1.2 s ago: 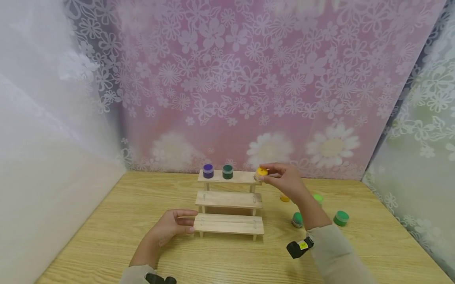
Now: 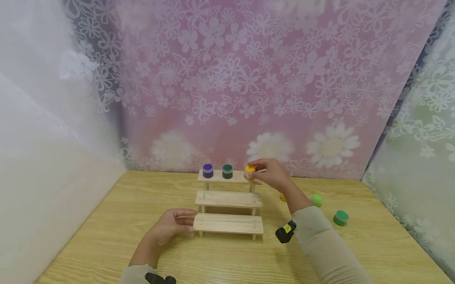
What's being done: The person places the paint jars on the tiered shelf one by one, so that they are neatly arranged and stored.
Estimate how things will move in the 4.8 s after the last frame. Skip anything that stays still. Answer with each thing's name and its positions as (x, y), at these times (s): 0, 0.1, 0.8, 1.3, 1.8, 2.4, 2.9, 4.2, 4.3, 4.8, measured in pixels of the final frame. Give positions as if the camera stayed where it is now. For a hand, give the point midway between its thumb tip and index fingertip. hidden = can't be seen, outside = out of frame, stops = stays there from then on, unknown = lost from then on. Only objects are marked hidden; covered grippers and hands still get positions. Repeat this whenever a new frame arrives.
green paint jar: (297, 220) (297, 220) (297, 220) (297, 220) (297, 220) (297, 220) (297, 220) (297, 219) (295, 219) (288, 219)
right hand: (252, 169) (252, 170) (255, 169) (261, 169) (269, 175) (280, 181) (290, 190) (300, 212) (298, 213) (291, 216)

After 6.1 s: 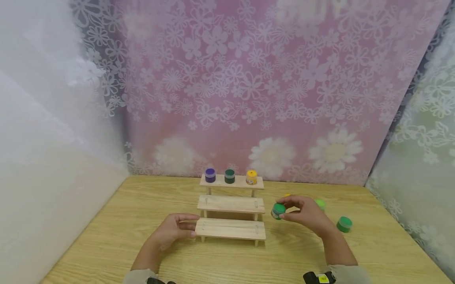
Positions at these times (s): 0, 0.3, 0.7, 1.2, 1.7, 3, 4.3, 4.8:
green paint jar: (278, 211) (269, 209) (255, 208) (240, 201) (227, 195) (209, 199) stops
right hand: (282, 209) (273, 207) (259, 206) (244, 200) (231, 193) (213, 197) (228, 193) (240, 195)

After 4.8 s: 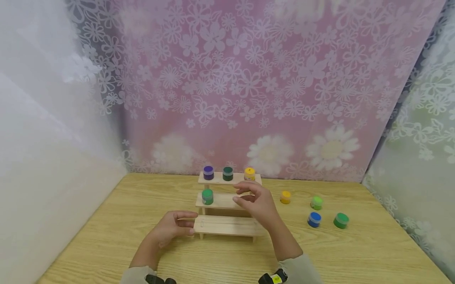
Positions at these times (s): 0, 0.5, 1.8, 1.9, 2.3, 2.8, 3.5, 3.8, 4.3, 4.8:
right hand: (238, 192) (251, 195) (290, 202) (292, 203) (301, 205) (312, 207) (314, 212) (315, 212) (314, 216) (310, 211)

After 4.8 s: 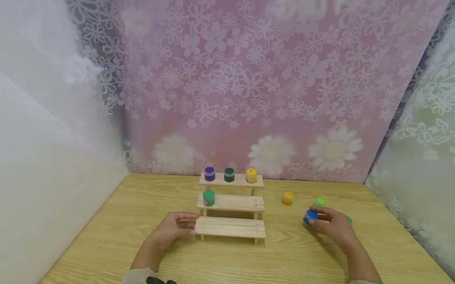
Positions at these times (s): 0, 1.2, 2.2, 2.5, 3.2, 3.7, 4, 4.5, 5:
blue paint jar: (311, 217) (298, 207) (277, 211) (268, 212) (250, 198) (239, 194) (235, 195) (232, 197) (232, 197)
right hand: (313, 213) (300, 203) (281, 209) (273, 211) (253, 196) (242, 192) (238, 193) (234, 196) (235, 196)

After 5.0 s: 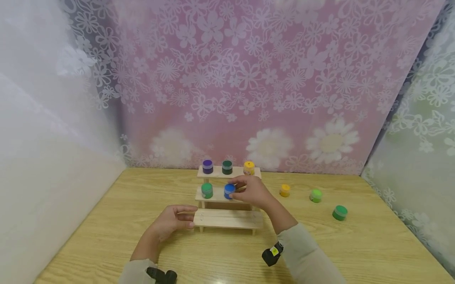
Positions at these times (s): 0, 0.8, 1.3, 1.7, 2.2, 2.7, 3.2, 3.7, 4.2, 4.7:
right hand: (233, 190) (251, 188) (274, 188) (291, 187) (307, 187) (324, 190) (339, 193) (349, 200) (349, 204) (346, 208)

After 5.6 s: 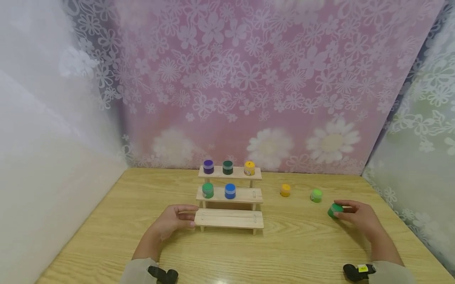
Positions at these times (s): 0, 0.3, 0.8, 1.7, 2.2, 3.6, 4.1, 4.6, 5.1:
green paint jar: (335, 211) (329, 209) (316, 206) (291, 203) (277, 197) (254, 193) stops
right hand: (338, 207) (332, 205) (319, 202) (293, 201) (280, 196) (257, 192) (255, 191) (259, 189) (266, 188)

